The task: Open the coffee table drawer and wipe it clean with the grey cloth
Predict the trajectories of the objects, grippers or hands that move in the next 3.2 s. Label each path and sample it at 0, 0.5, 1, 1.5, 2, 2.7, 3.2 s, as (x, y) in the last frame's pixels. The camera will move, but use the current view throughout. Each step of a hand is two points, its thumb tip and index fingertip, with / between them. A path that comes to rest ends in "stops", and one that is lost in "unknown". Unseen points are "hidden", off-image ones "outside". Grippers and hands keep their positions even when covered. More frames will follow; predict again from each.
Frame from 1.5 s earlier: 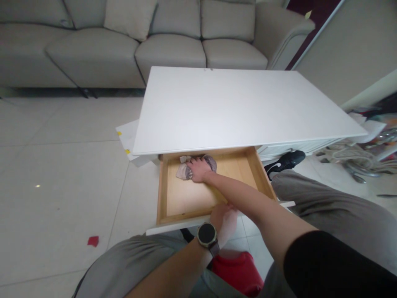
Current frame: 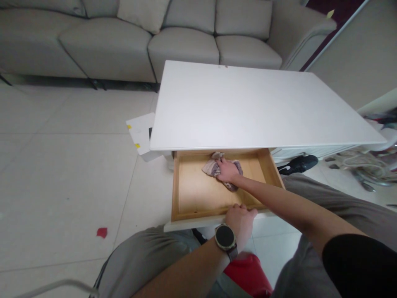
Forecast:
grey patterned cloth: (222, 171) (195, 173) (195, 195) (215, 177) (233, 180) (257, 184) (251, 178)
right hand: (219, 175)/(217, 161) (188, 186)/(182, 173) (190, 208)/(182, 201) (208, 181)/(206, 168) unknown

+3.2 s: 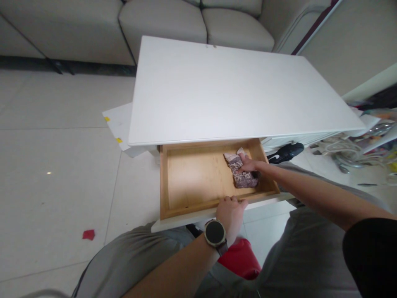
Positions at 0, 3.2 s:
grey patterned cloth: (241, 169) (166, 189)
right hand: (236, 173)/(237, 157) (171, 195)/(158, 181)

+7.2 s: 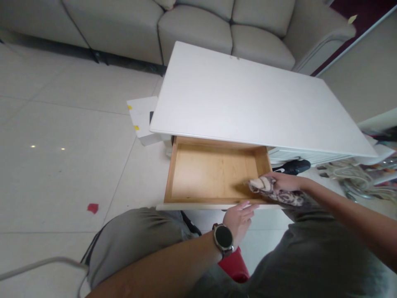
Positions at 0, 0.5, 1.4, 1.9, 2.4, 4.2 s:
grey patterned cloth: (277, 190) (268, 189) (275, 169) (274, 170) (278, 175) (227, 164)
wooden drawer with white front: (218, 174) (219, 165) (230, 159) (230, 159) (229, 161) (221, 152)
left hand: (249, 211)/(253, 206) (248, 196)/(253, 194) (159, 194)/(159, 173) (173, 204)/(170, 185) (176, 194)/(173, 179) (167, 167)/(166, 154)
right hand: (278, 190)/(260, 185) (276, 197)/(266, 185) (267, 170)/(261, 158) (267, 170)/(258, 158) (272, 175)/(262, 163) (224, 171)/(220, 157)

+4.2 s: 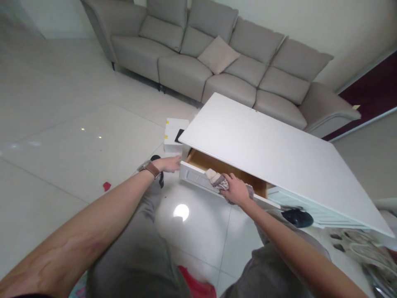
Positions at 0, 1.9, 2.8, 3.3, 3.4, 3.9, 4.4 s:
grey patterned cloth: (226, 184) (268, 210) (228, 200) (261, 202) (269, 203) (236, 184) (213, 175)
wooden drawer with white front: (225, 175) (226, 180) (227, 180) (227, 180) (226, 180) (227, 177) (233, 181)
left hand: (179, 169)/(182, 160) (188, 171)/(188, 166) (189, 172)/(189, 164) (190, 173)/(190, 163) (190, 173)/(190, 164) (190, 172)/(191, 166) (213, 176)/(219, 168)
right hand: (222, 189)/(222, 176) (267, 203)/(262, 195) (235, 195)/(231, 192) unknown

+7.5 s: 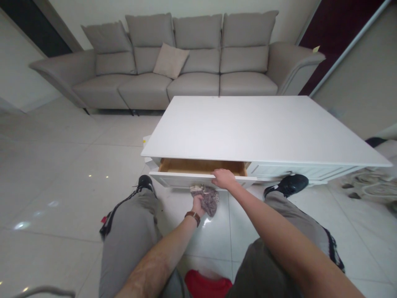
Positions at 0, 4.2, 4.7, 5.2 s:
grey patterned cloth: (205, 199) (213, 198) (160, 188) (186, 186)
left hand: (205, 198)/(208, 192) (212, 193)/(209, 191) (160, 182)/(154, 181) (194, 187)/(185, 176)
right hand: (214, 181)/(212, 177) (230, 184)/(233, 180) stops

